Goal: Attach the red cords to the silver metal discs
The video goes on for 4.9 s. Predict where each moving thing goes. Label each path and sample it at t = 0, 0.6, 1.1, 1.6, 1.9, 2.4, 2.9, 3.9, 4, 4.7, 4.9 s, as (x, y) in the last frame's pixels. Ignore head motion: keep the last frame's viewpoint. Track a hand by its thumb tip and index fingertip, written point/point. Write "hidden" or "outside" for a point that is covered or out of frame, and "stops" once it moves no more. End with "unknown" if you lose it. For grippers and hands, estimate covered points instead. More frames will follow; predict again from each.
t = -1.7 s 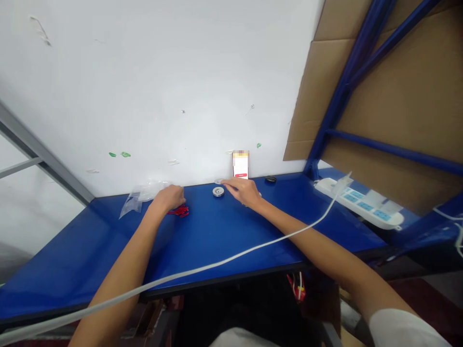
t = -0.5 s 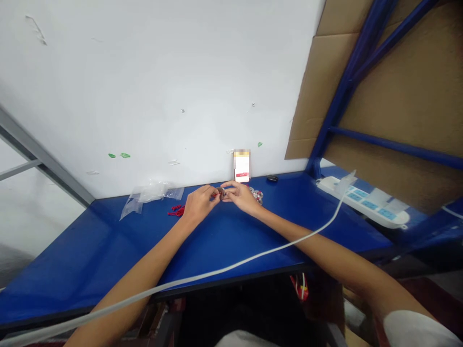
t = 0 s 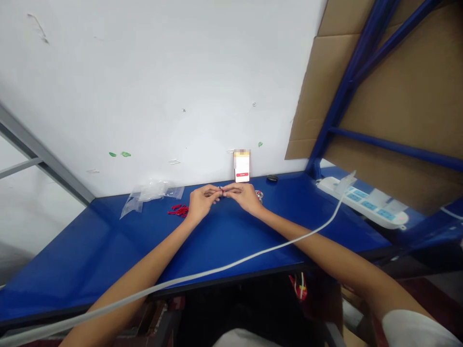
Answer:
silver metal disc: (222, 192) (238, 196) (255, 187) hidden hidden hidden hidden hidden hidden hidden hidden
red cord: (223, 193) (238, 190) (257, 181) hidden hidden hidden hidden hidden hidden hidden hidden
red cord: hidden hidden hidden hidden hidden hidden (178, 203) (218, 193) stops
left hand: (223, 192)/(221, 192) (220, 186)/(222, 190) (221, 189)/(222, 193) (202, 184)/(203, 186) (190, 199)/(191, 200) (174, 204)/(177, 203) (178, 203)/(178, 204) (219, 194)/(222, 195) stops
right hand: (224, 194)/(223, 190) (240, 189)/(237, 192) (259, 180)/(256, 183) (257, 182)/(256, 182) (234, 192)/(233, 193) (228, 192)/(222, 191) (229, 188)/(225, 186) (222, 195)/(224, 189) stops

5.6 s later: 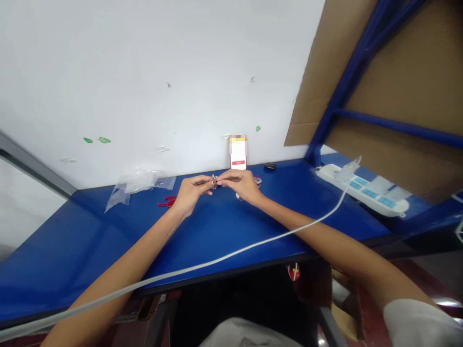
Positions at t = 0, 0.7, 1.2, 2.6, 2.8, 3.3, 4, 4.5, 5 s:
silver metal disc: (215, 181) (215, 184) (223, 194) hidden hidden hidden hidden hidden hidden
red cord: hidden hidden hidden hidden hidden (167, 196) (201, 179) (212, 183) (214, 182)
left hand: (217, 181)/(216, 182) (217, 183)/(214, 180) (224, 191)/(221, 193) (173, 183)/(173, 186) (162, 198)/(167, 196) (166, 199)/(167, 198) (203, 178)/(202, 178) (211, 183)/(212, 183) (216, 182)/(212, 184)
right hand: (217, 182)/(218, 181) (223, 182)/(219, 184) (224, 185)/(220, 189) (227, 177)/(225, 176) (221, 188)/(214, 182) (221, 176)/(217, 175) (220, 178)/(226, 172) (214, 183)/(214, 177) (216, 185)/(214, 178)

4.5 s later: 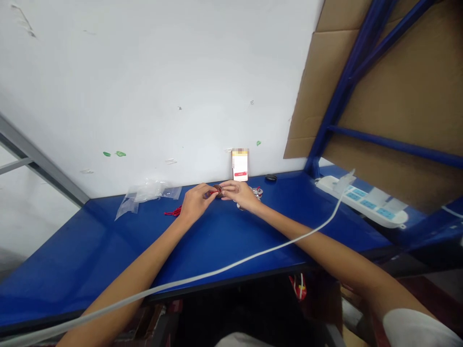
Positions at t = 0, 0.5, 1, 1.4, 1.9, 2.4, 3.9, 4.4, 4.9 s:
silver metal disc: (220, 192) (219, 192) (218, 192) (218, 191) (227, 201) (243, 190) hidden hidden hidden
red cord: (216, 193) (219, 192) (219, 193) (222, 190) (225, 198) (242, 182) hidden hidden hidden
red cord: hidden hidden hidden hidden hidden hidden (179, 205) (204, 190) (213, 193)
left hand: (216, 193)/(217, 193) (221, 192)/(217, 194) (220, 192)/(220, 192) (215, 186)/(217, 189) (227, 201)/(226, 205) (218, 194)/(219, 197) (178, 208)/(179, 209) (206, 190)/(204, 190) (216, 196)/(214, 196)
right hand: (218, 193)/(219, 188) (220, 194)/(218, 188) (221, 192)/(218, 191) (226, 191)/(222, 191) (225, 195)/(224, 197) (241, 179)/(239, 181) (225, 188)/(220, 185) (224, 195)/(216, 192) (223, 197)/(216, 196)

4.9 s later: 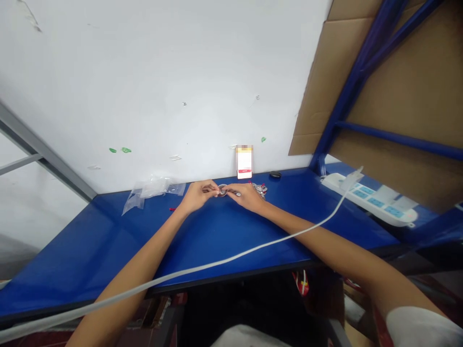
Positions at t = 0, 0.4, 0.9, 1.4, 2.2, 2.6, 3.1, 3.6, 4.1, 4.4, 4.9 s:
silver metal disc: (222, 190) (222, 189) (224, 189) (223, 190) (221, 191) (222, 190) (230, 195) (247, 187) (248, 188) hidden hidden
red cord: (218, 190) (217, 190) (221, 189) (221, 190) (222, 193) (224, 190) (227, 190) (246, 181) (248, 182) hidden hidden
left hand: (221, 193)/(219, 193) (219, 191)/(221, 192) (222, 191)/(224, 191) (222, 190)/(223, 190) (224, 193)/(223, 195) (224, 189)/(223, 190) (230, 194)/(230, 196) (212, 186)/(215, 182) (207, 184)/(208, 185) (178, 203)/(187, 201) (190, 208)/(188, 207)
right hand: (227, 193)/(221, 192) (228, 193)/(221, 192) (227, 192)/(223, 189) (226, 193)/(224, 191) (225, 194)/(222, 193) (226, 188)/(222, 189) (230, 188)/(227, 191) (246, 180)/(245, 182) (246, 179)/(249, 183) (237, 184)/(239, 188) (227, 191)/(224, 192)

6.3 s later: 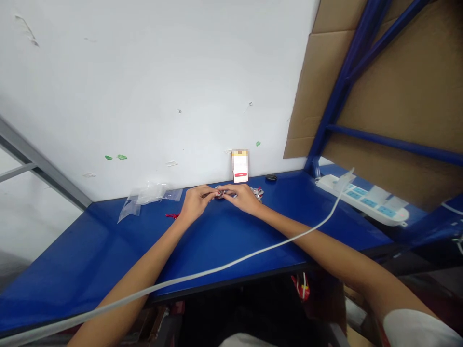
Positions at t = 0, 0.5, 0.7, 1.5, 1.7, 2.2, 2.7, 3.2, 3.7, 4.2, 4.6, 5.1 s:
silver metal disc: (220, 192) (220, 193) (220, 194) (217, 193) (217, 193) (221, 196) (226, 198) (241, 189) (246, 194) hidden hidden hidden
red cord: (217, 193) (216, 194) (216, 194) (219, 194) (219, 194) (224, 194) (222, 194) (237, 180) (246, 189) hidden hidden hidden
left hand: (217, 193)/(220, 195) (217, 195)/(217, 194) (217, 195)/(217, 194) (221, 193)/(217, 193) (220, 194)/(219, 194) (226, 198)/(226, 195) (224, 195)/(223, 196) (218, 191)/(218, 193) (198, 184)/(197, 185) (188, 211)/(186, 209) (187, 210)/(187, 209) (200, 190)/(202, 190)
right hand: (223, 196)/(216, 190) (222, 197)/(215, 192) (223, 197)/(214, 192) (220, 196)/(218, 189) (222, 193)/(219, 193) (228, 193)/(225, 194) (223, 201)/(219, 196) (238, 183)/(237, 184) (247, 191)/(246, 192) (229, 195)/(225, 193) (224, 196)/(220, 197) (228, 191)/(223, 189)

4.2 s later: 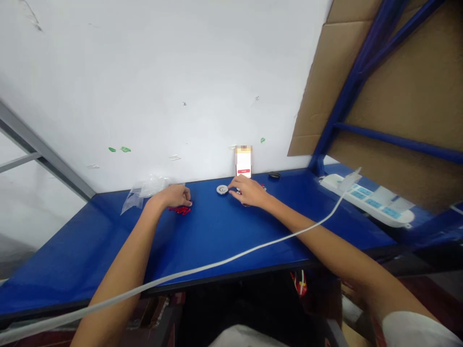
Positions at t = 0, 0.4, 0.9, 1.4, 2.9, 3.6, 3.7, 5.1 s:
silver metal disc: (222, 189) (221, 189) (225, 185) (222, 188) (221, 188) (238, 194) (241, 190) hidden
red cord: hidden hidden (200, 185) (212, 185) (223, 188) (234, 188) (236, 186) hidden
left hand: (190, 206)/(188, 204) (189, 204)/(189, 204) (202, 186)/(205, 185) (217, 185)/(215, 183) (223, 188)/(223, 191) (223, 189)/(222, 189) (221, 191)/(221, 191) (191, 195)/(189, 192)
right hand: (231, 191)/(227, 189) (226, 192)/(222, 193) (230, 187)/(226, 185) (227, 191)/(220, 186) (225, 188)/(222, 188) (237, 181)/(232, 184) (240, 181)/(236, 184) (227, 186)/(224, 186)

